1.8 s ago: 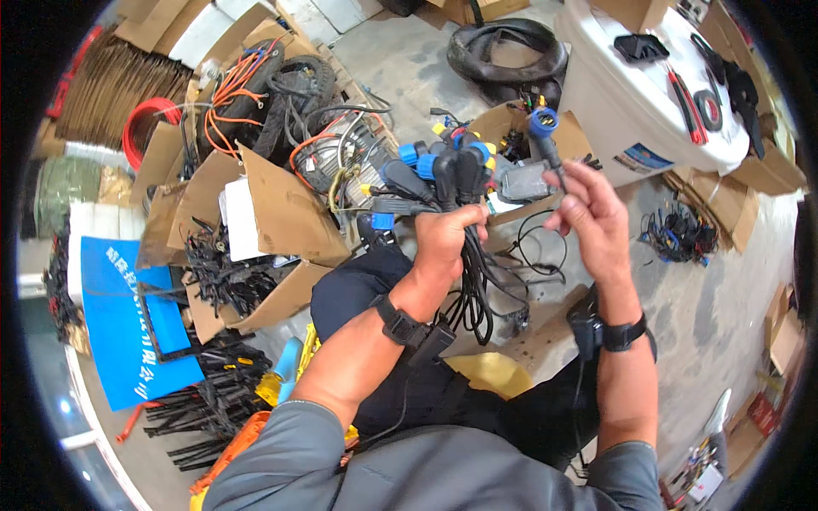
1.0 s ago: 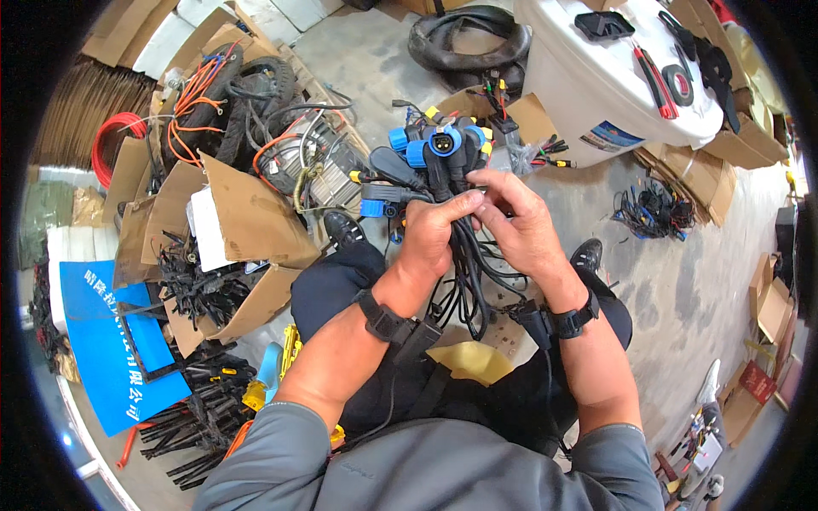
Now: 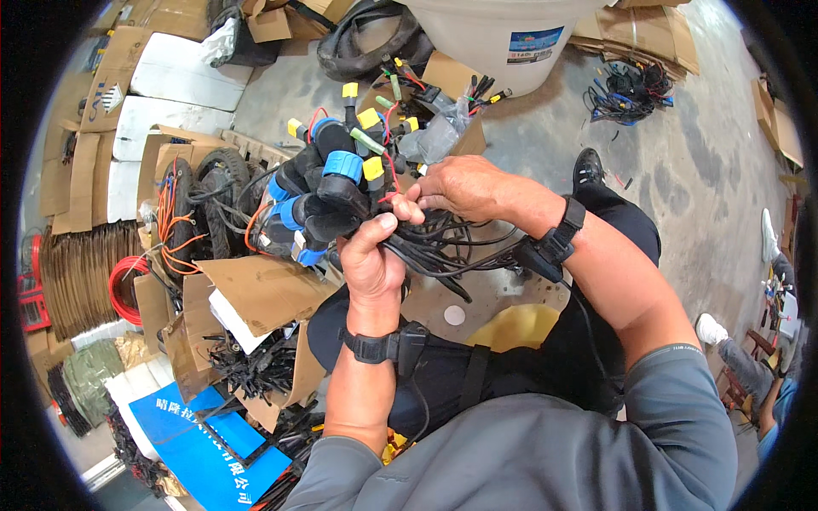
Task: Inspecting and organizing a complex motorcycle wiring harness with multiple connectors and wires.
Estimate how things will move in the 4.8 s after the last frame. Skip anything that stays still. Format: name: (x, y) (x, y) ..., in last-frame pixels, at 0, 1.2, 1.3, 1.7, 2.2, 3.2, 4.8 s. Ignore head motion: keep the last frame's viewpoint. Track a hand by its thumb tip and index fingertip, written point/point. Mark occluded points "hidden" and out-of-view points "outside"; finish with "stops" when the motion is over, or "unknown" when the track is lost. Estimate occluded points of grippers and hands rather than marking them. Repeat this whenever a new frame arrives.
bundle of black cables with blue connectors: (371, 215) (279, 375) (246, 394) (202, 408) (287, 372) (293, 331) (313, 387)
left hand: (390, 221)/(399, 202) (252, 456)/(264, 432) (215, 456)/(229, 436) (153, 404)/(167, 392) (241, 366)/(263, 353) (201, 305)/(235, 303) (225, 367)/(250, 335)
right hand: (426, 204)/(427, 196) (608, 132)/(607, 129) (615, 133)/(619, 130) (650, 139)/(656, 105) (604, 112)/(600, 92) (441, 321)/(428, 268) (373, 316)/(356, 281)

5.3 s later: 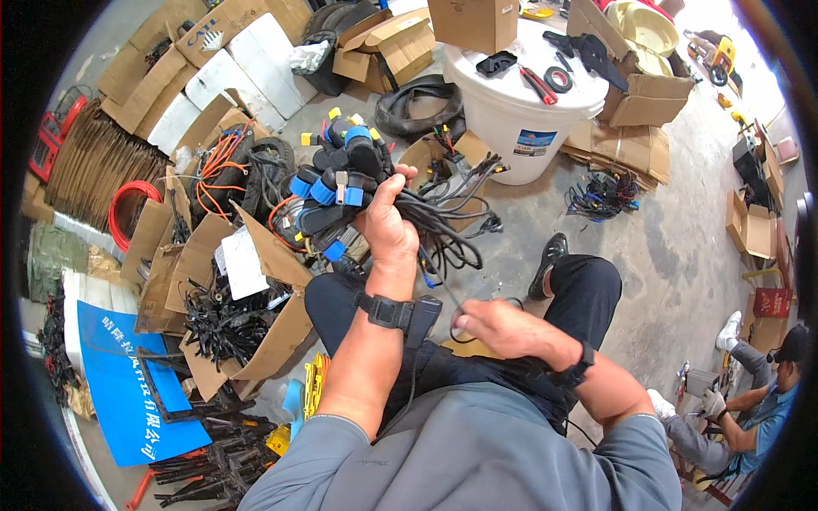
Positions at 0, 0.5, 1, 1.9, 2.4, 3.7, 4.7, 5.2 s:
bundle of black cables with blue connectors: (381, 198) (387, 220) (405, 231) (435, 251) (389, 228) (436, 208) (449, 212) (450, 214)
left hand: (395, 177)/(388, 165) (417, 218)/(411, 199) (417, 230)/(418, 220) (445, 256)/(476, 247) (380, 205)/(395, 206) (430, 184)/(436, 183) (453, 195)/(456, 191) (461, 207)/(462, 198)
right hand: (462, 326)/(461, 321) (496, 275)/(493, 286) (548, 195)/(556, 190) (479, 223)/(485, 221) (536, 238)/(528, 224) (417, 244)/(418, 222) (453, 235)/(450, 223) (451, 252)/(441, 236)

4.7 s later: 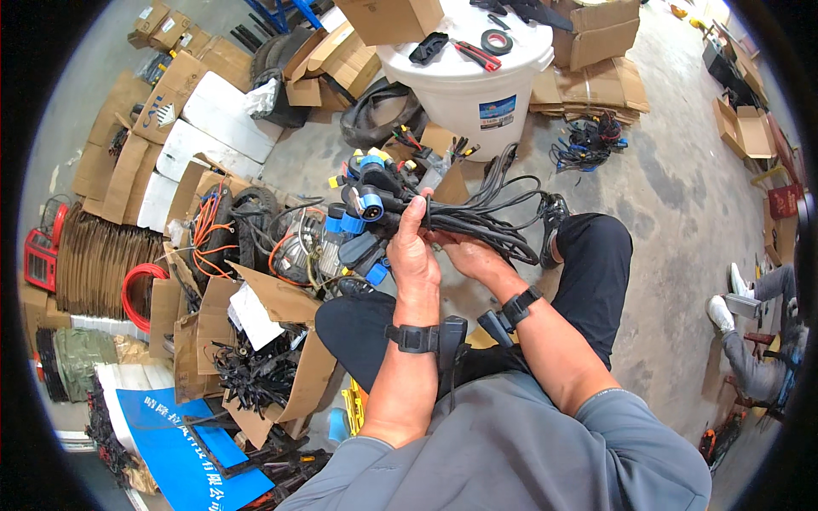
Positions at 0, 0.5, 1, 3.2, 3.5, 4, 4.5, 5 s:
bundle of black cables with blue connectors: (422, 215) (423, 217) (415, 225) (432, 251) (442, 250) (455, 253) (446, 256) (446, 255)
left hand: (415, 200)/(421, 193) (427, 209)/(429, 198) (445, 231)/(432, 217) (444, 247)/(450, 243) (451, 259)/(463, 242) (494, 260)/(479, 253) (492, 259)/(478, 244) (479, 264)/(472, 255)
right hand: (435, 235)/(429, 224) (437, 253)/(424, 239) (438, 266)/(436, 279) (459, 283)/(453, 287) (484, 263)/(471, 266) (482, 264)/(468, 264) (475, 289)/(467, 289) (466, 303)/(460, 297)

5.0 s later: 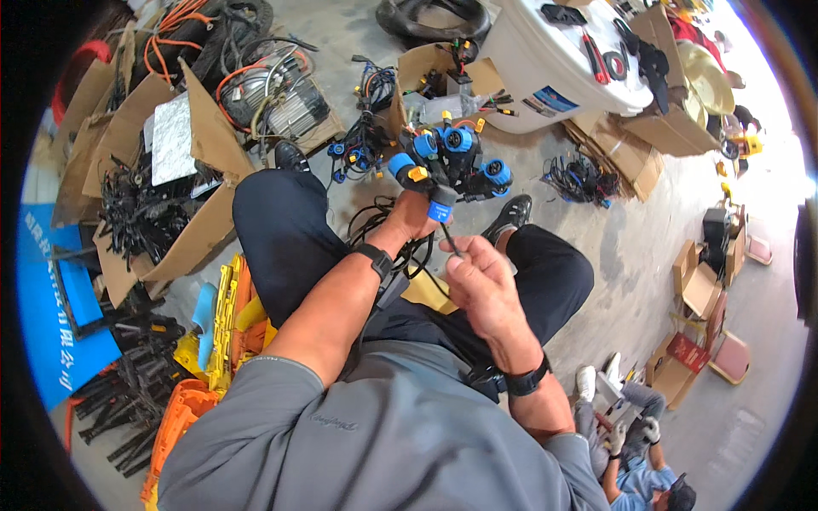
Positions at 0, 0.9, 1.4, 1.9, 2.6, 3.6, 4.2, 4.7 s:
bundle of black cables with blue connectors: (437, 189) (430, 182) (411, 129) (365, 83) (307, 84) (371, 97) (375, 101) (433, 153)
left hand: (450, 215)/(446, 201) (458, 212)/(455, 195) (431, 129)/(430, 129) (374, 62)/(375, 71) (296, 50)/(311, 59) (389, 88)/(395, 95) (403, 109)/(409, 102) (449, 196)/(454, 170)
right hand: (452, 259)/(444, 248) (484, 195)/(484, 206) (500, 214)/(497, 224) (572, 211)/(576, 210) (589, 229)/(587, 223) (536, 174)/(542, 164) (470, 118)/(470, 126) (495, 139)/(495, 132)

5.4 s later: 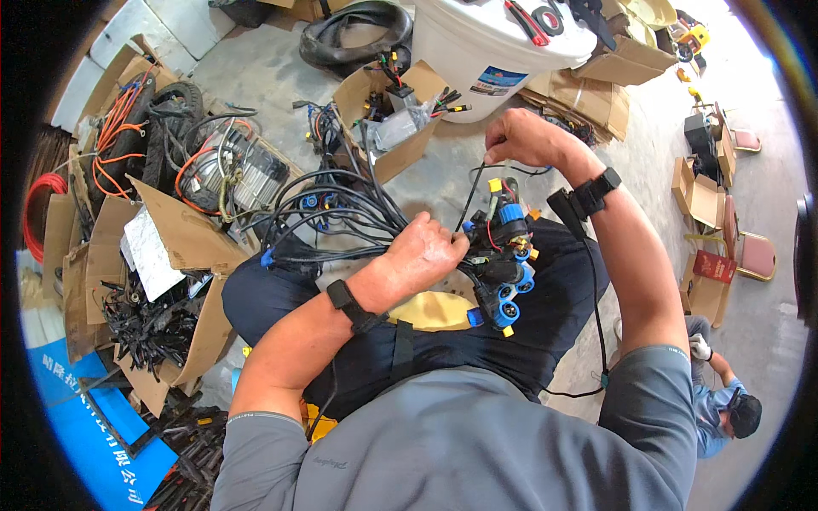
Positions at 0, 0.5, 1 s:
bundle of black cables with blue connectors: (435, 243) (415, 222) (401, 210)
left hand: (445, 252)/(448, 246) (422, 226)/(427, 220) (410, 216)/(412, 205)
right hand: (493, 158)/(494, 149) (479, 195)/(484, 191) (446, 263)/(450, 258)

